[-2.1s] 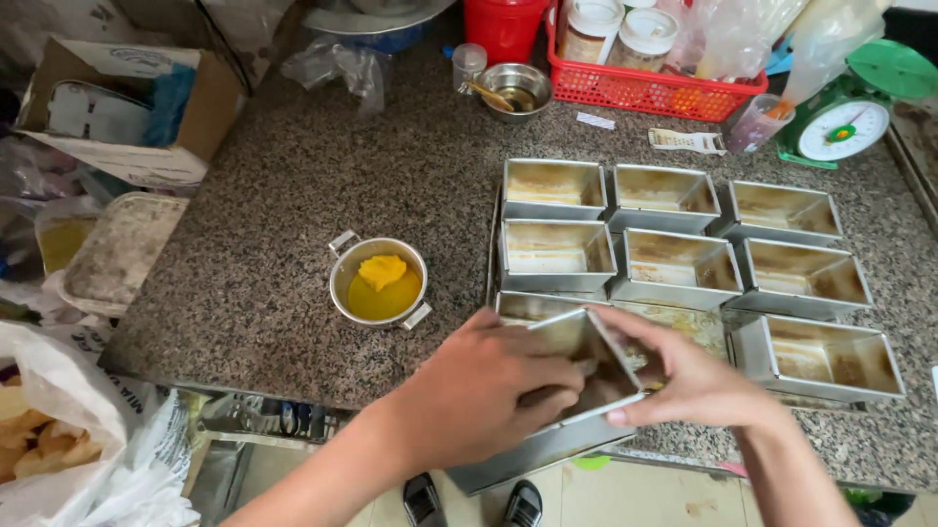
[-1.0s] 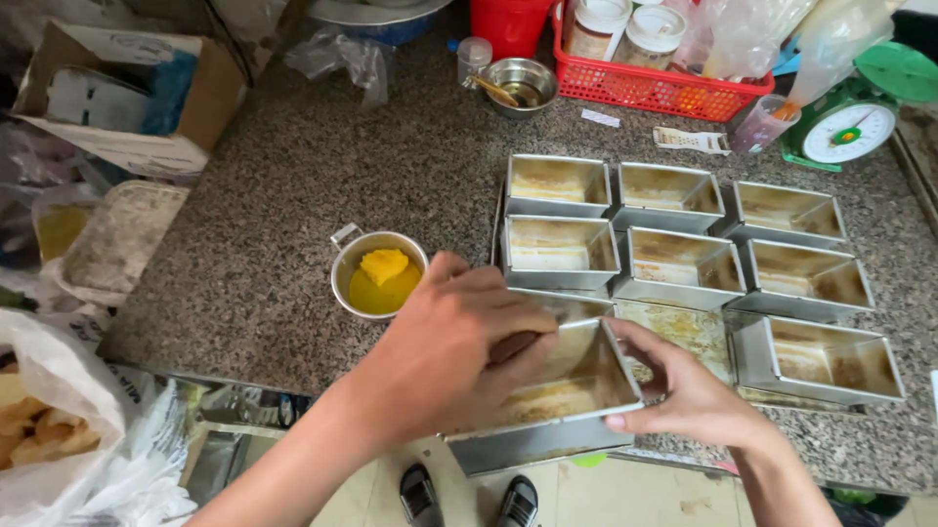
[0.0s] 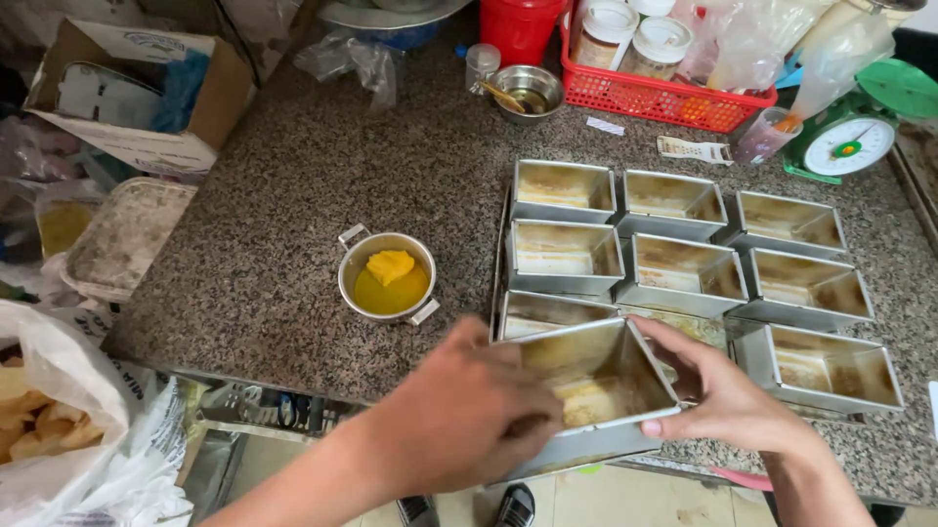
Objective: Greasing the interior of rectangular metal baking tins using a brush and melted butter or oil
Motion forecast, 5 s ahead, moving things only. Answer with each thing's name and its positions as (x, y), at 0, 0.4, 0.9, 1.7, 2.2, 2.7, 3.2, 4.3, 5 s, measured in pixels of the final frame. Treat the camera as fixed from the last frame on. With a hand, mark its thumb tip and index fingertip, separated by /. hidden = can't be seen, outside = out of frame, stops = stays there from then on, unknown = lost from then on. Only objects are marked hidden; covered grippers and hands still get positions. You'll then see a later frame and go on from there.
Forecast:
wooden-handled pastry brush: (525, 426) (492, 377) (519, 424) (607, 306) (627, 319) (609, 308) (480, 351) (383, 240) (443, 256)
rectangular metal loaf tin: (576, 395) (566, 402) (574, 400) (703, 347) (705, 356) stops
rectangular metal loaf tin: (683, 275) (683, 275) (683, 275) (683, 275) (683, 275) (683, 275) (669, 271) (587, 296) (558, 268)
left hand: (556, 429)/(545, 432) (529, 379)/(488, 415) (542, 422)/(513, 447) (606, 307)/(613, 300) (628, 323)/(625, 311) (613, 309)/(610, 298) (480, 356)/(480, 346) (393, 232)/(397, 238) (433, 266)/(449, 254)
right hand: (645, 431)/(627, 320) (640, 441)/(629, 325) (642, 444)/(630, 327) (744, 408)/(743, 316) (730, 417)/(715, 323) (744, 323)/(735, 255) (709, 314)/(710, 240) (604, 339)/(675, 286) (557, 335)/(623, 251)

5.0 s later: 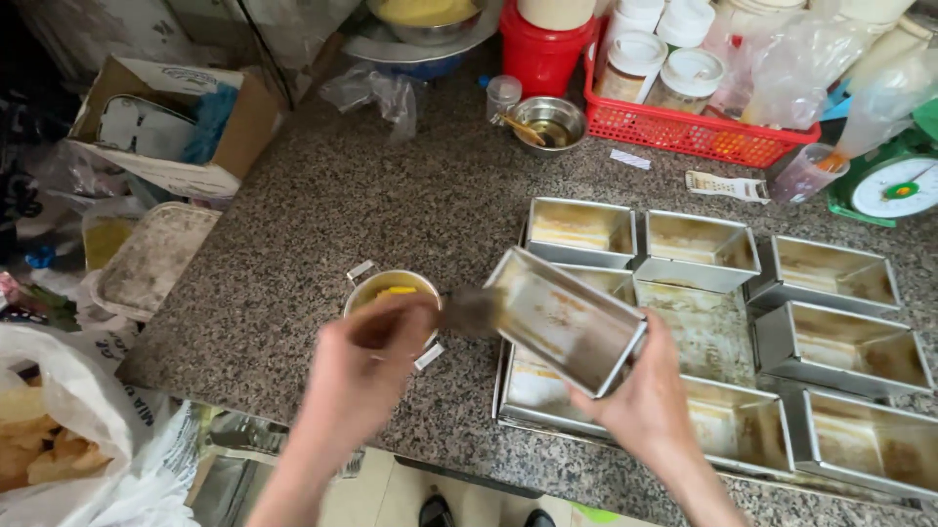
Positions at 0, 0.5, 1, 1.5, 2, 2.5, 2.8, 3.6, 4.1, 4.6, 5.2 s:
wooden-handled pastry brush: (437, 315) (564, 366) (577, 359) (580, 353) (588, 371) (593, 379) (569, 335) (589, 358) (603, 373) (573, 345) (563, 361)
rectangular metal loaf tin: (566, 322) (546, 329) (558, 322) (573, 318) (578, 325) (579, 323) (578, 323) (587, 320) (585, 321) (574, 332) (571, 334)
left hand: (425, 326)/(444, 312) (582, 359)/(588, 351) (593, 354)/(603, 345) (600, 354)/(611, 345) (608, 362)/(618, 358) (618, 374)/(616, 383) (592, 381)/(595, 379) (554, 302)/(558, 295) (618, 365)/(631, 367) (577, 379)/(581, 384) (583, 362)/(597, 356)
right hand: (562, 396)/(638, 307) (556, 410)/(631, 331) (567, 405)/(647, 329) (579, 404)/(671, 326) (584, 406)/(674, 327) (583, 403)/(675, 326) (579, 405)/(677, 335) (576, 402)/(684, 337) (585, 402)/(681, 330) (589, 422)/(680, 330) (587, 422)/(681, 325)

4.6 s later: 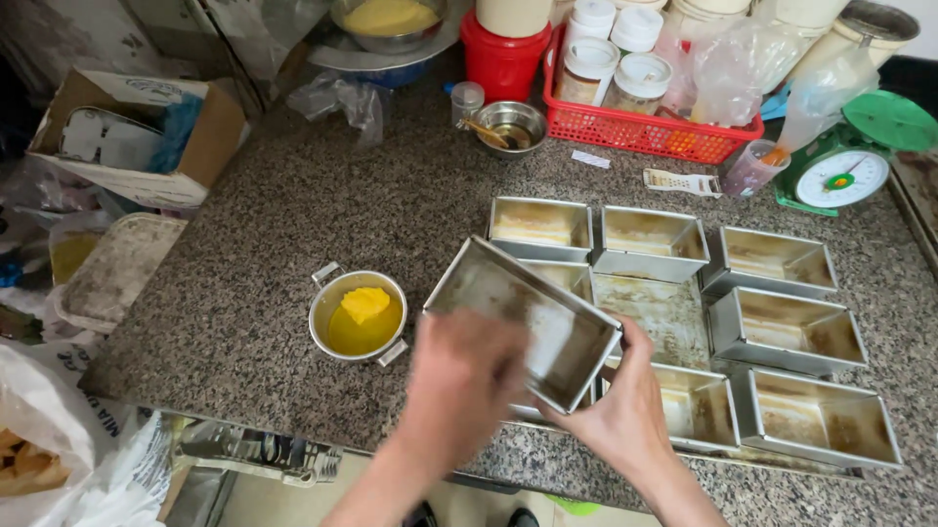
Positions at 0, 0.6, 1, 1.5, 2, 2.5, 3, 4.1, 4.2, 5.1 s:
wooden-handled pastry brush: (510, 329) (502, 346) (482, 331) (507, 354) (487, 337) (472, 321) (479, 322) (445, 305) (451, 307) (596, 317)
rectangular metal loaf tin: (523, 322) (519, 324) (523, 338) (514, 348) (524, 338) (523, 332) (519, 329) (513, 317) (518, 305) (562, 235)
left hand: (514, 362)/(517, 366) (519, 346)/(533, 339) (469, 319)/(481, 325) (514, 351)/(517, 354) (494, 324)/(499, 331) (477, 309)/(482, 321) (483, 316)/(481, 328) (455, 292)/(452, 302) (466, 288)/(465, 278) (616, 427)/(655, 324)
right hand: (540, 408)/(621, 316) (536, 408)/(621, 310) (542, 415)/(591, 293) (542, 423)/(577, 300) (547, 424)/(593, 293) (554, 418)/(587, 288) (559, 411)/(582, 285) (537, 402)/(581, 279) (537, 389)/(593, 276) (651, 298)/(668, 286)

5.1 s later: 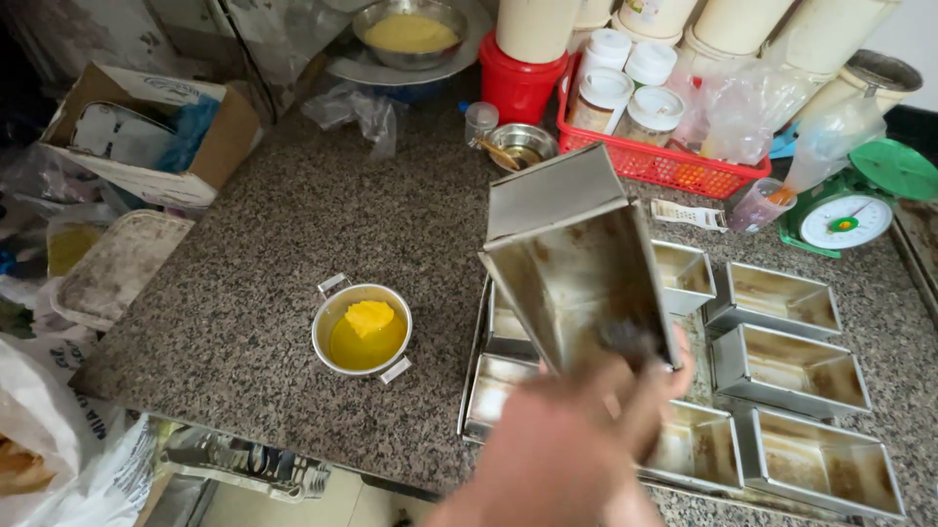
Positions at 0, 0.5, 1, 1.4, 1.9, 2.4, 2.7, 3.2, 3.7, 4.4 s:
wooden-handled pastry brush: (621, 359) (617, 367) (625, 404) (586, 388) (342, 324) (375, 318) (329, 298) (416, 365) (537, 368) (544, 395)
rectangular metal loaf tin: (579, 266) (609, 266) (602, 282) (587, 287) (570, 302) (541, 333) (539, 327) (514, 312) (502, 317) (525, 304)
left hand: (639, 474)/(684, 371) (624, 412)/(631, 372) (650, 466)/(644, 439) (608, 378)/(605, 367) (354, 318)/(350, 317) (387, 310)/(366, 328) (334, 295)/(337, 285) (434, 386)/(459, 342) (519, 399)/(539, 393) (534, 437)/(559, 419)
right hand: (668, 337)/(684, 324) (649, 335)/(702, 332) (585, 341)/(701, 349) (616, 352)/(688, 353) (568, 378)/(657, 322) (547, 406)/(632, 339) (545, 403)/(628, 329) (534, 380)/(571, 295) (533, 410)/(578, 318) (549, 380)/(597, 305)

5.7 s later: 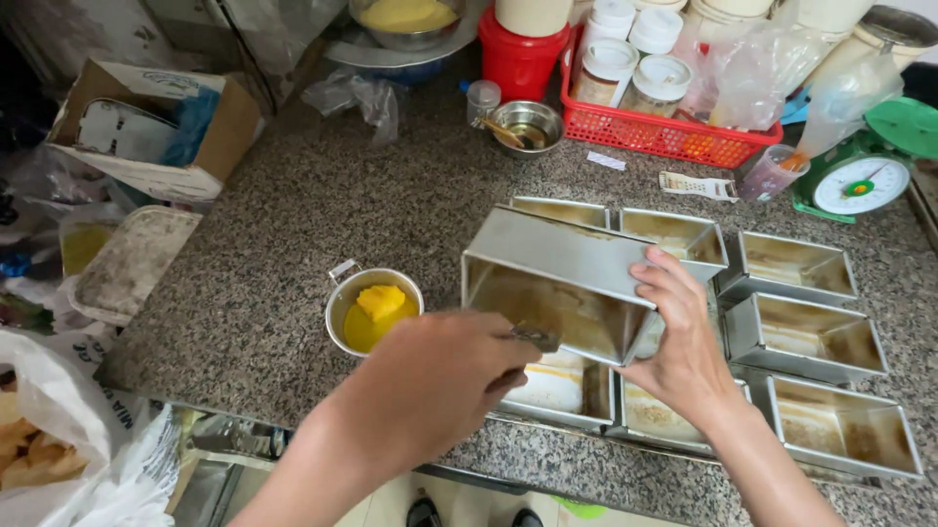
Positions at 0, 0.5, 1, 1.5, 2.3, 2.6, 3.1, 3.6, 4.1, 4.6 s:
wooden-handled pastry brush: (525, 340) (502, 329) (506, 311) (560, 335) (510, 309) (501, 301) (533, 359) (495, 323) (475, 338) (509, 338)
rectangular metal loaf tin: (558, 284) (578, 283) (553, 292) (541, 293) (563, 284) (564, 279) (565, 282) (554, 296) (544, 291) (512, 296)
left hand: (512, 375)/(525, 371) (474, 374)/(496, 366) (478, 349)/(487, 349) (542, 377)/(576, 354) (481, 338)/(514, 335) (491, 340)/(509, 328) (508, 393)/(525, 385) (472, 360)/(513, 323) (446, 407)/(472, 371) (470, 378)/(510, 365)
right hand: (589, 357)/(640, 290) (622, 343)/(660, 292) (604, 364)/(627, 303) (563, 383)/(623, 301) (580, 358)/(636, 298) (584, 353)/(634, 296) (579, 361)/(639, 301) (586, 362)/(634, 308) (582, 357)/(621, 298) (578, 355)/(592, 310)

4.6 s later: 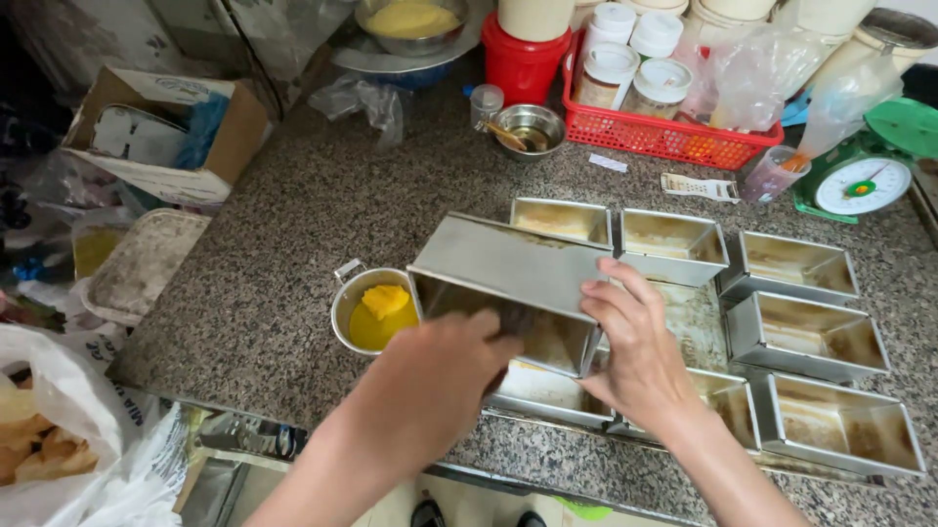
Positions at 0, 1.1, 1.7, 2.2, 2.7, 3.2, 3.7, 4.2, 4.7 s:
wooden-handled pastry brush: (507, 329) (403, 327) (392, 295) (359, 285) (454, 343) (517, 358) (535, 384) (502, 334) (516, 344)
rectangular metal loaf tin: (510, 290) (565, 271) (581, 317) (553, 310) (497, 347) (505, 420) (528, 417) (539, 409) (541, 409)
left hand: (469, 368)/(508, 356) (393, 348)/(415, 325) (405, 291)/(386, 314) (360, 300)/(369, 270) (471, 351)/(483, 346) (545, 357)/(524, 386) (562, 387)/(550, 411) (537, 323)/(517, 367) (554, 343)/(528, 370)
right hand: (576, 348)/(588, 301) (581, 343)/(650, 258) (608, 364)/(670, 309) (577, 357)/(641, 294) (535, 393)/(565, 296) (565, 438)/(555, 335) (594, 433)/(580, 340) (601, 427)/(595, 333) (606, 439)/(601, 332)

